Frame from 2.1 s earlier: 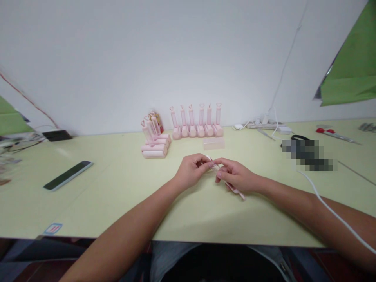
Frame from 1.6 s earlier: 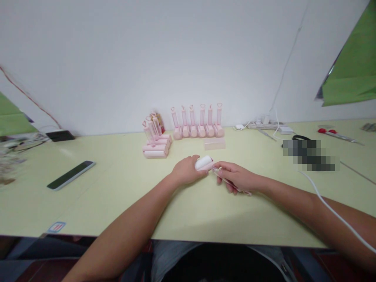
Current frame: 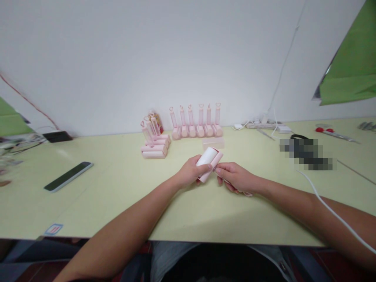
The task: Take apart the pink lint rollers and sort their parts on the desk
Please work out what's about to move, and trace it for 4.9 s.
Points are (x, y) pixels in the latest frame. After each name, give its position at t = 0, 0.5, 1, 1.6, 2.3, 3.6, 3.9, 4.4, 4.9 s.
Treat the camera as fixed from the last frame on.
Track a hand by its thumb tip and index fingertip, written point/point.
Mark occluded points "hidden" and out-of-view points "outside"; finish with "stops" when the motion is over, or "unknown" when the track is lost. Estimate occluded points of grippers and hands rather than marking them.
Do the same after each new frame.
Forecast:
pink lint roller: (212, 166) (216, 167) (217, 164) (217, 163) (217, 162) (217, 162) (218, 162) (218, 163) (222, 162)
translucent pink roller cover: (213, 143) (213, 143) (213, 141) (203, 146) (205, 147) (210, 152) (213, 154) (212, 156) (216, 153)
left hand: (213, 166)/(211, 164) (217, 169)/(214, 165) (211, 146)/(209, 137) (196, 149)/(198, 149) (197, 151)/(200, 151) (202, 157)/(205, 152) (206, 160)/(208, 156) (207, 165)/(209, 161) (212, 173)/(218, 157)
right hand: (216, 170)/(220, 181) (216, 169)/(220, 181) (217, 163)/(219, 174) (217, 163)/(218, 173) (217, 162)/(218, 172) (218, 161)/(218, 172) (218, 162)/(219, 170) (219, 162)/(219, 172) (221, 159)/(216, 166)

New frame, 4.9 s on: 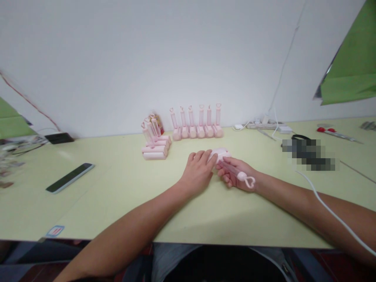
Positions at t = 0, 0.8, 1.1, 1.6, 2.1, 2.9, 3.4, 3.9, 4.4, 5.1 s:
pink lint roller: (223, 162) (182, 164) (152, 160) (153, 155) (155, 151) (159, 145) stops
translucent pink roller cover: (217, 154) (183, 172) (155, 167) (156, 162) (158, 157) (161, 150) (160, 150) stops
pink lint roller handle: (174, 118) (174, 118) (174, 118) (174, 118) (174, 118) (174, 118) (174, 118) (174, 115) (178, 119) (198, 152)
pink roller head frame: (176, 132) (176, 132) (176, 132) (176, 132) (176, 132) (176, 132) (176, 132) (176, 132) (181, 134) (216, 155)
translucent pink roller cover: (177, 137) (177, 137) (177, 137) (177, 137) (177, 137) (177, 137) (177, 137) (177, 137) (181, 141) (226, 156)
left hand: (213, 173)/(219, 157) (173, 173)/(179, 165) (146, 167)/(149, 160) (163, 162)/(146, 150) (165, 158)/(149, 146) (169, 151)/(154, 139) (175, 126)/(172, 117) (177, 116)/(176, 110) (175, 108)/(176, 107) (194, 156)/(192, 146)
right hand: (222, 159)/(217, 167) (219, 164)/(213, 172) (219, 164)/(213, 172) (217, 167)/(212, 174) unknown

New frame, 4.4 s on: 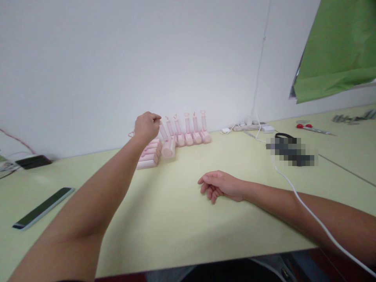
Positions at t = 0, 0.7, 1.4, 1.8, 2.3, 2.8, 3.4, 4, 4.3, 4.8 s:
pink lint roller handle: (163, 131) (184, 164) (178, 167) (184, 173) (187, 174) (188, 175) (189, 182) hidden hidden hidden
pink roller head frame: (168, 146) (205, 164) (193, 163) (199, 172) (202, 175) (204, 175) (205, 180) (201, 182) (207, 183) (208, 179)
translucent pink roller cover: (169, 153) (214, 164) (217, 155) (218, 158) (219, 155) (214, 154) (218, 152) stops
white adhesive roll: hidden (211, 164) (199, 161) (205, 167) (209, 172) (211, 173) (213, 179) (207, 183) hidden hidden
left hand: (159, 121)/(160, 119) (180, 169)/(178, 159) (178, 171)/(177, 166) (182, 177)/(183, 171) (185, 180)/(187, 174) (186, 180)/(189, 174) (197, 183)/(196, 168) (208, 186)/(204, 180) (207, 182)/(204, 183) (213, 176)/(208, 178)
right hand: (202, 179)/(200, 184) (212, 162)/(210, 163) (219, 155)/(220, 150) (224, 158)/(219, 154) (224, 156)/(220, 152) (219, 155)/(215, 151) (207, 179)/(207, 162) (203, 196)/(198, 181) (205, 194)/(202, 185) (204, 189)/(203, 182)

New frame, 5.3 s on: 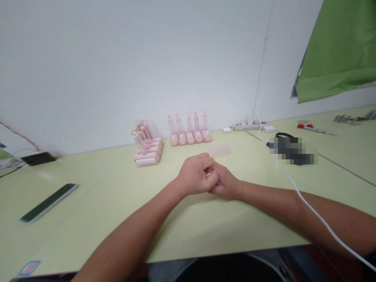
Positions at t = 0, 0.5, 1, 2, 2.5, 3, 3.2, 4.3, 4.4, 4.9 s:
pink lint roller handle: hidden hidden (167, 189) (145, 196) stops
pink roller head frame: (209, 172) (209, 167) (202, 171) (182, 185) stops
white adhesive roll: hidden (211, 165) (213, 164) (210, 171) (210, 173) (210, 172) (210, 172) (216, 163) (215, 163) (203, 163)
round pink end cap: hidden hidden (213, 158) (200, 172) (201, 173) (199, 173) (199, 173) (201, 179) stops
left hand: (212, 174)/(207, 175) (217, 166)/(204, 171) (211, 176)/(203, 170) (202, 173)/(203, 169) (201, 175)/(202, 170) (200, 177)/(201, 172) (199, 177)/(200, 171) (202, 185)/(204, 174) (205, 181)/(204, 168) (192, 161)/(193, 162)
right hand: (206, 186)/(204, 176) (205, 178)/(206, 169) (208, 170)/(207, 156) (209, 180)/(203, 167) (209, 181)/(203, 169) (209, 182)/(203, 170) (209, 181)/(202, 170) (213, 158)/(210, 161) (213, 160)/(210, 162) (214, 165)/(203, 161)

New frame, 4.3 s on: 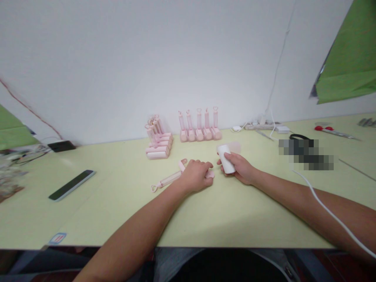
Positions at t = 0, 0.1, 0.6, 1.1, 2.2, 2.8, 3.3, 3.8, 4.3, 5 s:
translucent pink roller cover: (231, 147) (231, 147) (231, 147) (231, 147) (231, 147) (231, 147) (225, 151) (223, 151) (220, 150) (220, 150)
white adhesive roll: (226, 159) (226, 159) (214, 158) (211, 156) (210, 156) (204, 149) (203, 148) (202, 147) (201, 146) (205, 149)
round pink end cap: (210, 173) (211, 174) (211, 174) (211, 174) (211, 174) (211, 174) (211, 174) (211, 174) (214, 169) (217, 160)
left hand: (211, 179)/(213, 169) (214, 175)/(214, 163) (203, 155)/(204, 156) (200, 153)/(200, 155) (199, 154)/(200, 155) (194, 149)/(194, 151) (193, 149)/(193, 151) (192, 148)/(192, 150) (190, 148)/(191, 150) (193, 149)/(193, 151)
right hand: (224, 154)/(220, 157) (224, 156)/(220, 158) (224, 160)/(214, 156) (224, 162)/(215, 155) (222, 162)/(216, 155) (225, 173)/(216, 167) (227, 158)/(224, 148) (230, 156)/(228, 146) (214, 186)/(211, 169) (223, 158)/(216, 153)

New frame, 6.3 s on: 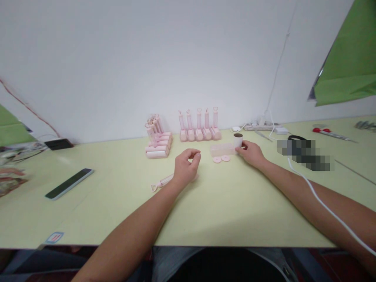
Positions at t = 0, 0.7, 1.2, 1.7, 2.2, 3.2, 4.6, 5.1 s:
pink lint roller handle: (164, 182) (164, 182) (164, 182) (164, 182) (164, 182) (190, 166) (206, 169) (199, 161)
pink roller head frame: (193, 178) (193, 178) (193, 178) (193, 178) (193, 178) (204, 166) (223, 167) (229, 153)
left hand: (199, 155)/(201, 155) (200, 155)/(201, 155) (200, 155)/(201, 155) (200, 155)/(201, 155) (199, 155)/(200, 155) (199, 171)/(199, 169) (213, 172)/(209, 176) (206, 163)/(200, 166)
right hand: (238, 148)/(238, 146) (247, 144)/(257, 137) (257, 140)/(270, 137) (245, 147)/(246, 143) (230, 157)/(223, 148) (221, 163)/(220, 168) (219, 166)/(216, 166) (231, 153)/(230, 153)

